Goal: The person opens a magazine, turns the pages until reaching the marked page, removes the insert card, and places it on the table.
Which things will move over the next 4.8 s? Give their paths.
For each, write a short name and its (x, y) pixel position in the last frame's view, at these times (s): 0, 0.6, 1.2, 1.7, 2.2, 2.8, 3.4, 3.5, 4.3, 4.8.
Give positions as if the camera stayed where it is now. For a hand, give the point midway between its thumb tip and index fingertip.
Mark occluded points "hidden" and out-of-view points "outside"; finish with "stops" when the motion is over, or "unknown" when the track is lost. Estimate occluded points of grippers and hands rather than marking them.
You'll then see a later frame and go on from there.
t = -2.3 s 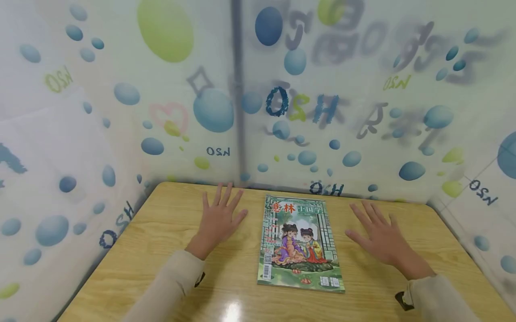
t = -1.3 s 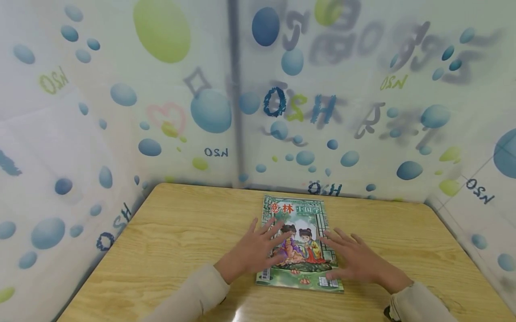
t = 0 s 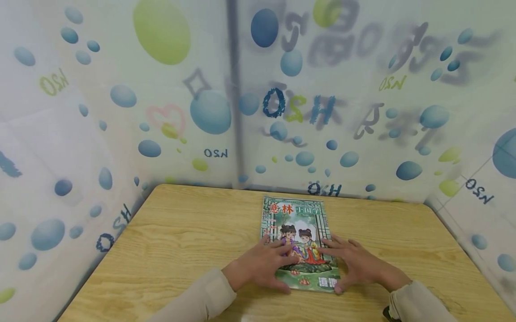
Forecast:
illustrated magazine: (298, 241) (298, 241) (298, 241) (297, 241) (297, 242) (296, 242) (295, 241) (294, 240) (287, 238) (280, 236)
left hand: (292, 275) (293, 275) (291, 271) (290, 256) (293, 253) (281, 243) (276, 244) (276, 244) (268, 240) (262, 239)
right hand: (320, 269) (319, 266) (320, 261) (336, 232) (318, 262) (318, 268) stops

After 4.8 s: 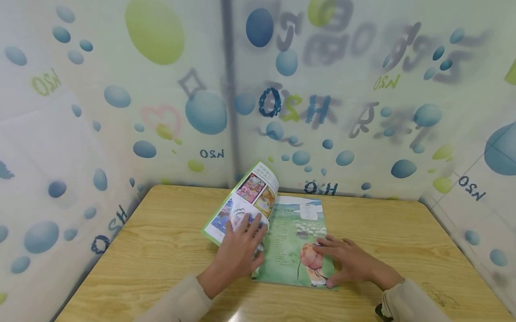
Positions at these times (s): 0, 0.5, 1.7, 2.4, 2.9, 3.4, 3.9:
left hand: (259, 238) (257, 239) (267, 252) (269, 257) (266, 254) (267, 240) (270, 246)
right hand: (314, 265) (314, 264) (314, 261) (312, 248) (321, 228) (322, 246) unknown

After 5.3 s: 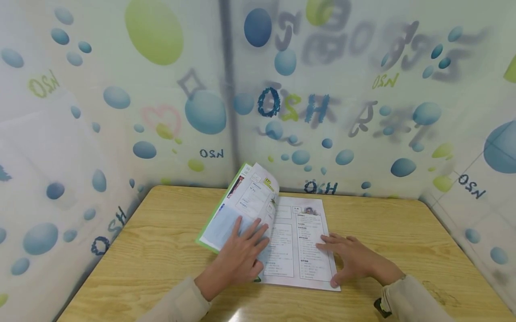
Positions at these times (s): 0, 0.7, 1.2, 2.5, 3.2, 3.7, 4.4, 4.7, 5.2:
left hand: (260, 249) (261, 251) (260, 251) (266, 255) (266, 258) (264, 255) (269, 239) (270, 242) (270, 246)

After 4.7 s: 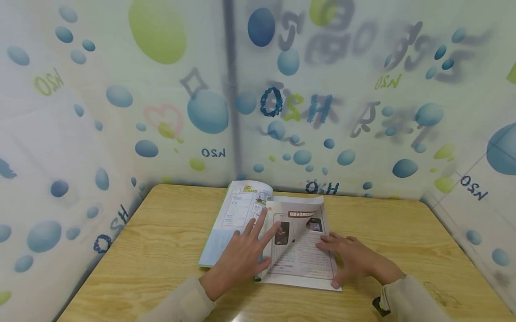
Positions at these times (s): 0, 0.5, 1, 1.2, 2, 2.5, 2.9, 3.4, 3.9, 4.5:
left hand: (271, 241) (272, 246) (271, 247) (270, 248) (267, 252) (265, 251) (262, 251) (262, 251) (263, 252) (268, 262)
right hand: (319, 264) (320, 264) (319, 264) (319, 264) (319, 264) (319, 264) (319, 263) (319, 264) (318, 262) (315, 253)

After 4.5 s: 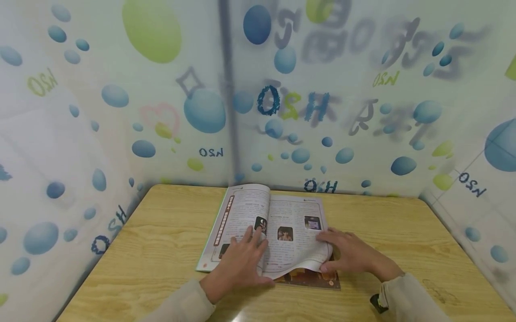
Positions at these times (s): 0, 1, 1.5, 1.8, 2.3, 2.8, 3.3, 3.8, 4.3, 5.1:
left hand: (266, 262) (266, 245) (271, 244) (269, 248) (267, 253) (263, 252) (259, 255) (260, 258) (261, 256) (268, 263)
right hand: (314, 252) (327, 234) (319, 262) (320, 264) (320, 264) (320, 263) (320, 263) (320, 263) (318, 262) (315, 249)

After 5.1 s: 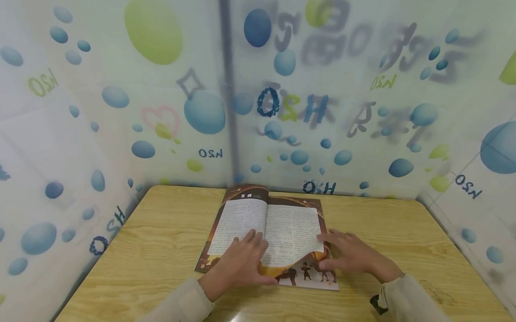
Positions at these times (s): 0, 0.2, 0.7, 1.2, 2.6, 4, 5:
left hand: (267, 264) (265, 261) (263, 260) (268, 246) (269, 250) (263, 257) (266, 265)
right hand: (314, 250) (315, 247) (321, 231) (329, 225) unknown

